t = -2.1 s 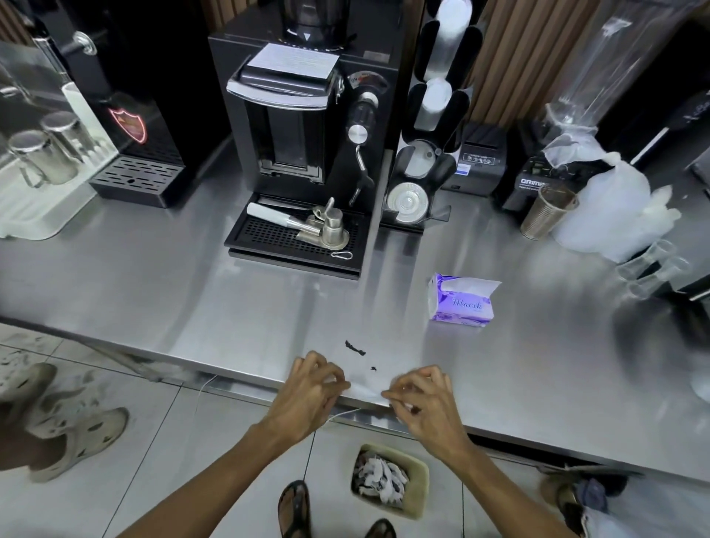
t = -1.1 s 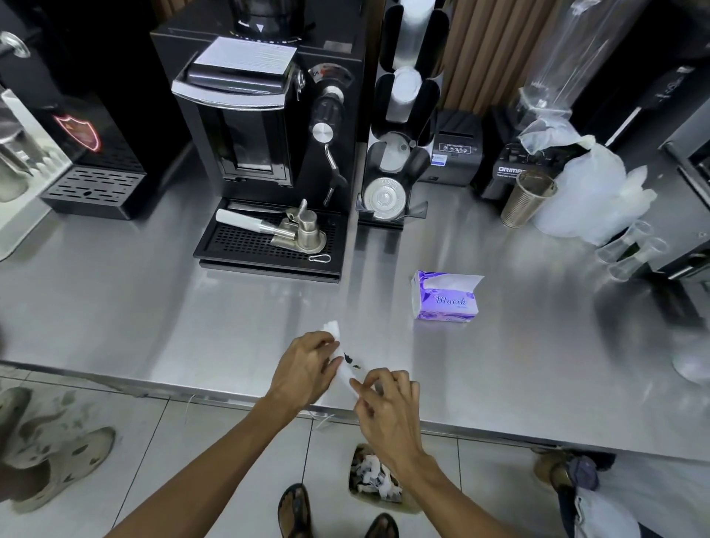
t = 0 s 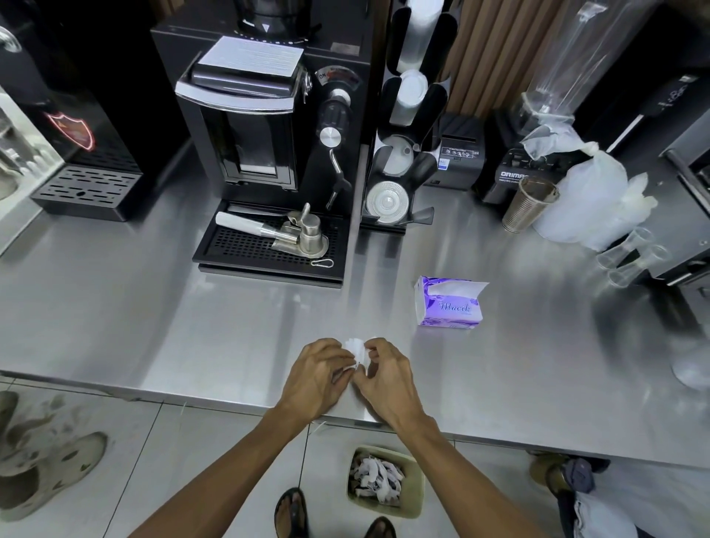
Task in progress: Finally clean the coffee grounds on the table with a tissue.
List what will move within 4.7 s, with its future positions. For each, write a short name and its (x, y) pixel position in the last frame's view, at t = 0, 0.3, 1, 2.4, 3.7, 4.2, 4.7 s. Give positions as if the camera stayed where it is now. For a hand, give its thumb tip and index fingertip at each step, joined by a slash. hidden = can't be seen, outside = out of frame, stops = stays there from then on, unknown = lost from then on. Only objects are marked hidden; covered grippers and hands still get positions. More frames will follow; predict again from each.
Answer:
white tissue: (356, 353) (355, 357) (347, 362) (350, 368) (374, 396) (423, 468) (417, 484)
left hand: (350, 377)/(352, 365) (345, 369)/(350, 358) (348, 361)/(350, 340) (351, 369)/(352, 359) (369, 398)/(377, 387) (421, 475)/(426, 462) (411, 482)/(409, 474)
right hand: (359, 367)/(364, 348) (349, 374)/(361, 337) (351, 371)/(351, 330) (354, 368)/(355, 359) (379, 400)/(381, 391) (427, 474)/(428, 461) (424, 485)/(425, 484)

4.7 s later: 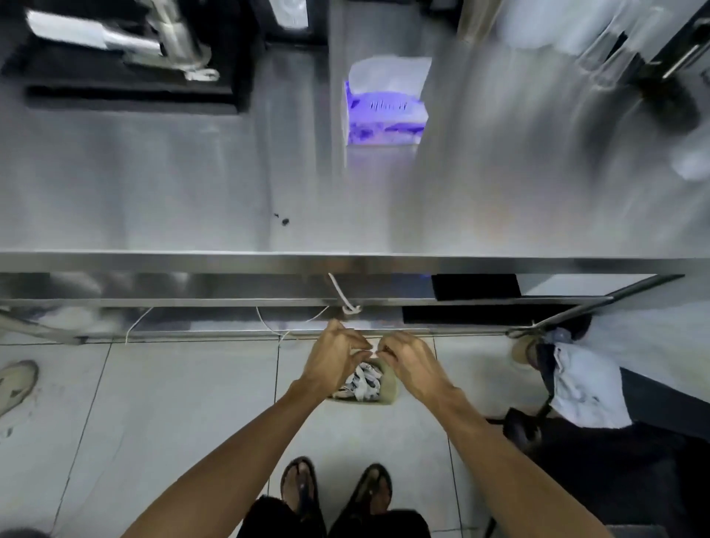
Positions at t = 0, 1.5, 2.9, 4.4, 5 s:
white tissue: (389, 75) (389, 75) outside (264, 150) (228, 194)
left hand: (367, 350)/(365, 344) (384, 247)/(384, 250) (375, 106)/(361, 63) (214, 149)/(236, 144) (204, 205)/(204, 194)
right hand: (382, 351)/(383, 350) (417, 231)/(420, 244) outside (306, 143)/(283, 148) (242, 175)/(229, 175)

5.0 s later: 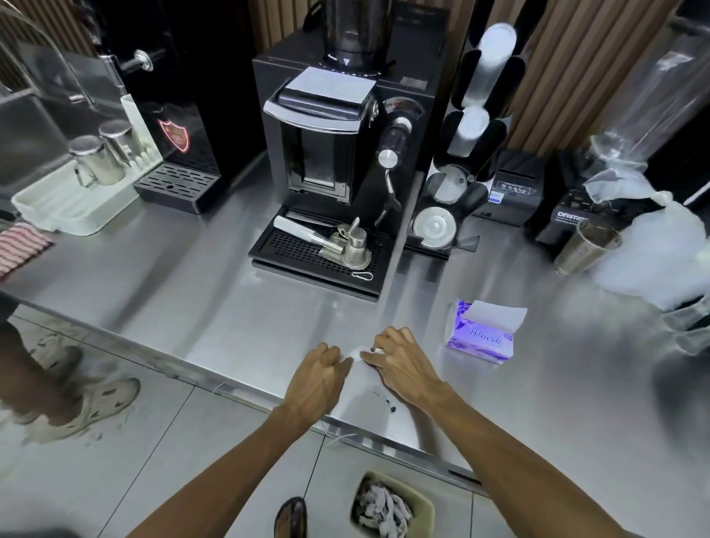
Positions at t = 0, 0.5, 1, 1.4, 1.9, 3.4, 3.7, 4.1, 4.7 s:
white tissue: (357, 367) (390, 403) (392, 426) (392, 427) (390, 423) (388, 403) stops
left hand: (342, 377)/(345, 370) (372, 404)/(373, 409) (376, 411)/(375, 418) (376, 416)/(373, 417) (386, 411)/(383, 406) (385, 399)/(388, 386) (380, 407)/(383, 404) (383, 407)/(379, 415) (385, 405)/(385, 394)
right hand: (372, 361)/(363, 357) (407, 407)/(394, 396) (412, 405)/(402, 405) (406, 413)/(406, 402) (393, 407)/(393, 396) (388, 405)/(391, 392) stops

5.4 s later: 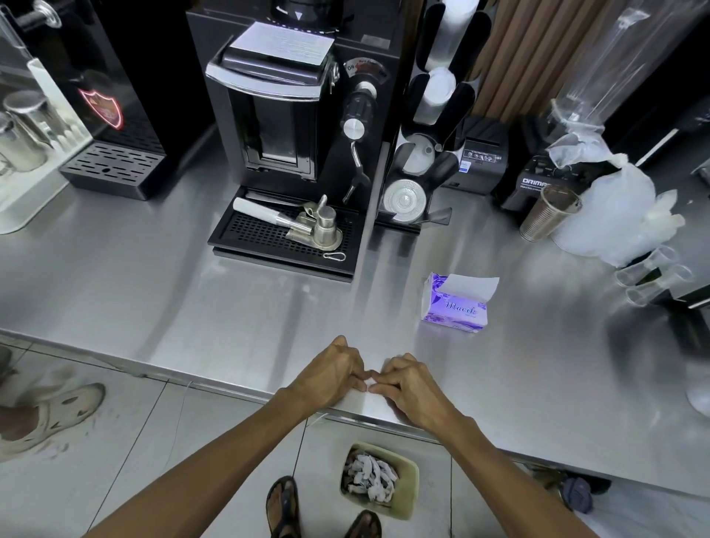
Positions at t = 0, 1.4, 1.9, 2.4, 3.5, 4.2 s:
white tissue: (369, 383) (367, 375) (388, 403) (423, 415) (423, 423) (419, 489)
left hand: (358, 381)/(362, 383) (341, 376)/(357, 382) (372, 404)/(382, 405) (416, 406)/(419, 405) (422, 421)/(420, 408) (408, 484)/(412, 481)
right hand: (369, 387)/(367, 384) (368, 375)/(364, 378) (391, 403)/(389, 404) (424, 421)/(424, 414) (435, 428)/(435, 428) (421, 497)/(424, 495)

